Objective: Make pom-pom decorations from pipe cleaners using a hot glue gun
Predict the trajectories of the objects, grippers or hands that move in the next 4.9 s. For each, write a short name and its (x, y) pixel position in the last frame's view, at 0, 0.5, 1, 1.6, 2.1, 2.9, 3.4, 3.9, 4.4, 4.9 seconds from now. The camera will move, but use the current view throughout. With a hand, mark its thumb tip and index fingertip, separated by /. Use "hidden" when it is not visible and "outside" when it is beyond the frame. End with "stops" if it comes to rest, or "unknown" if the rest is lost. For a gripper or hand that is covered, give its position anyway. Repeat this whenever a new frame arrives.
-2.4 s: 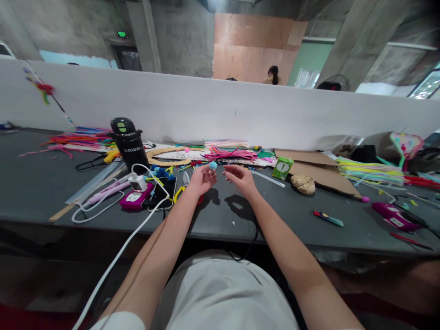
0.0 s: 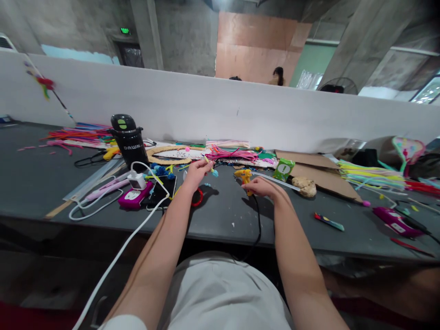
light blue pom-pom on yellow pipe cleaner stem: (214, 172) (214, 172) (213, 172) (213, 173) (211, 170) (210, 170) (207, 168) (208, 168) (216, 177) (221, 184)
yellow hot glue gun: (244, 177) (243, 170) (234, 175) (234, 175) (238, 172) (242, 172) stops
small light blue pipe cleaner piece: (208, 184) (208, 184) (208, 184) (208, 184) (208, 184) (208, 184) (208, 184) (216, 182) (224, 179) hidden
left hand: (214, 163)/(214, 164) (214, 164)/(213, 162) (214, 164)/(213, 165) (215, 164)/(213, 167) (211, 161)/(208, 166) (208, 159)/(206, 165) (204, 158)/(202, 165) (205, 158)/(203, 165) (219, 167)/(217, 169) (228, 176)/(226, 177)
right hand: (242, 187)/(255, 193) (236, 177)/(239, 177) (233, 183)/(232, 185) (232, 184)/(233, 186) (234, 180)/(234, 180) (243, 185)/(253, 189) (211, 188)/(209, 186) (216, 181)/(215, 185) (225, 178)/(224, 176) (226, 175)/(226, 175)

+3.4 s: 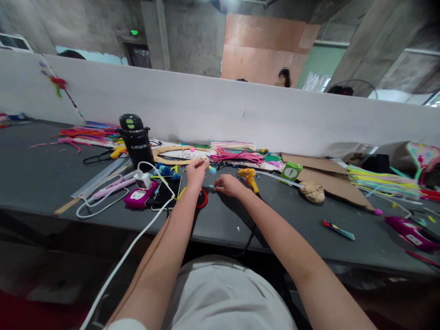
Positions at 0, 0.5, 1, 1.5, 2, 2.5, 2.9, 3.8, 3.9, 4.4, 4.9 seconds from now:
light blue pom-pom on yellow pipe cleaner stem: (212, 170) (213, 170) (221, 179) (226, 186) (224, 184) (225, 184) (226, 186) (226, 183) stops
small light blue pipe cleaner piece: (212, 187) (221, 184) (229, 181) hidden hidden hidden hidden hidden hidden hidden hidden
left hand: (210, 160)/(207, 167) (210, 160)/(208, 167) (225, 169)/(222, 171) (233, 178)/(231, 179) (231, 175)/(227, 179) (232, 175)/(228, 180) (234, 177)/(230, 180) (231, 172)/(229, 175) stops
right hand: (215, 190)/(214, 188) (220, 183)/(220, 186) (231, 181)/(229, 178) (232, 178)/(231, 177) (235, 173)/(237, 179) (231, 177)/(230, 178) (233, 176)/(232, 179) (235, 175)/(233, 176) (234, 178)/(233, 178) (230, 182)/(229, 183) (230, 185)/(227, 185)

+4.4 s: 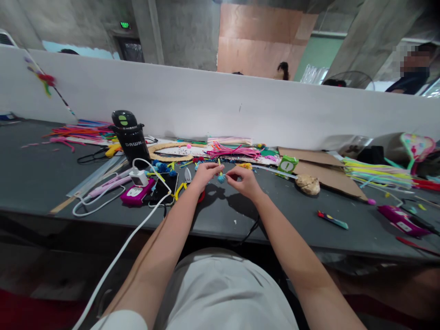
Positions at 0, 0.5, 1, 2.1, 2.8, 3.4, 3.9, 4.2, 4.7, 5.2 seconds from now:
light blue pom-pom on yellow pipe cleaner stem: (221, 178) (220, 178) (219, 177) (222, 175) (222, 174) (221, 174) (223, 172) (222, 172) (218, 166) (216, 161)
left hand: (225, 166)/(224, 169) (225, 166)/(223, 170) (224, 165)/(222, 169) (225, 163)/(225, 163) (223, 161)/(223, 162) (223, 162)/(223, 162) (221, 161)/(222, 160) (220, 161)/(221, 160) (215, 157)/(212, 158) (213, 157)/(208, 159)

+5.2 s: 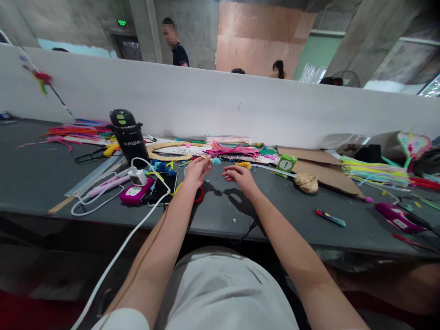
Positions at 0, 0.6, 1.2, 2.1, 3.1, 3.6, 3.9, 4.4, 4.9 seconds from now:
light blue pom-pom on yellow pipe cleaner stem: (215, 160) (220, 163) (223, 166) (223, 165) (222, 165) stops
left hand: (213, 156)/(207, 158) (218, 162)/(215, 160) (221, 164)/(216, 161) (220, 162)/(215, 160) (218, 160)/(213, 159) (217, 159)/(212, 158) (218, 159)/(212, 158) (218, 159)/(213, 158) (215, 157)/(212, 158)
right hand: (227, 171)/(224, 170) (227, 170)/(226, 169) (228, 168)/(228, 168) (231, 166)/(228, 167) (227, 169)/(225, 169) (230, 168)/(226, 168) (228, 168)/(226, 170) (228, 170)/(227, 170) (232, 167)/(232, 176)

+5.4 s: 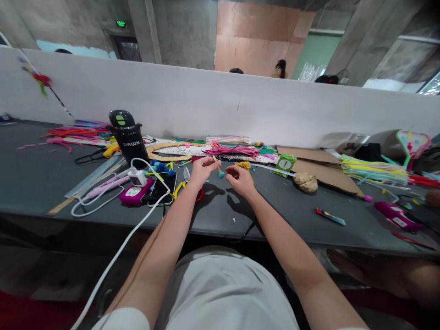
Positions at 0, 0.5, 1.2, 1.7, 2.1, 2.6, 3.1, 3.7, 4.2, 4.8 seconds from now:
light blue pom-pom on yellow pipe cleaner stem: (221, 173) (219, 174) (217, 178) (217, 181) (217, 181) (215, 183) (216, 190) (214, 184) (213, 187) (212, 190)
left hand: (222, 163)/(220, 163) (222, 162)/(218, 163) (228, 170)/(226, 167) (227, 170)/(226, 167) (226, 167)/(225, 166) (228, 168)/(226, 167) (230, 174)/(230, 175) (224, 164)/(222, 167) (227, 170)/(226, 172) (229, 174)/(227, 176)
right hand: (227, 175)/(225, 172) (221, 176)/(221, 171) (231, 169)/(224, 161) (227, 171)/(222, 166) (228, 171)/(223, 163) (227, 177)/(224, 173) (226, 183)/(224, 181) (223, 183)/(221, 181) (222, 185)/(219, 182) (221, 188)/(219, 186)

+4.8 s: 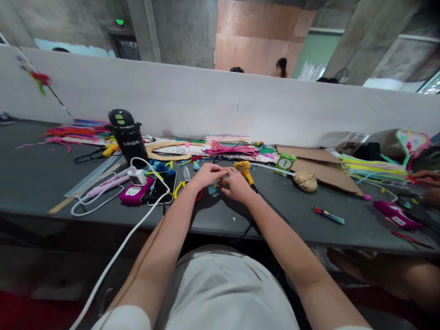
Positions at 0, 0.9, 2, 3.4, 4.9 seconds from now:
light blue pom-pom on yellow pipe cleaner stem: (212, 189) (210, 184) (209, 179) (211, 183) (204, 174)
left hand: (228, 173)/(227, 175) (225, 166)/(223, 168) (215, 157)/(214, 162) (221, 167)/(221, 170) (202, 154)/(203, 160)
right hand: (220, 188)/(218, 186) (220, 190)/(216, 189) (219, 194)/(216, 194) (220, 189)/(216, 188) (224, 181)/(220, 179)

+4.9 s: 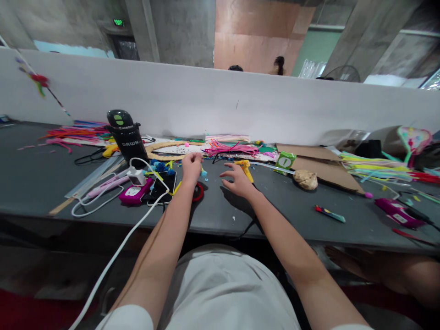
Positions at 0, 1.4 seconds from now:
light blue pom-pom on yellow pipe cleaner stem: (203, 173) (208, 181)
left hand: (201, 153)/(202, 160) (217, 160)/(215, 165)
right hand: (224, 181)/(220, 178) (224, 171)/(223, 162)

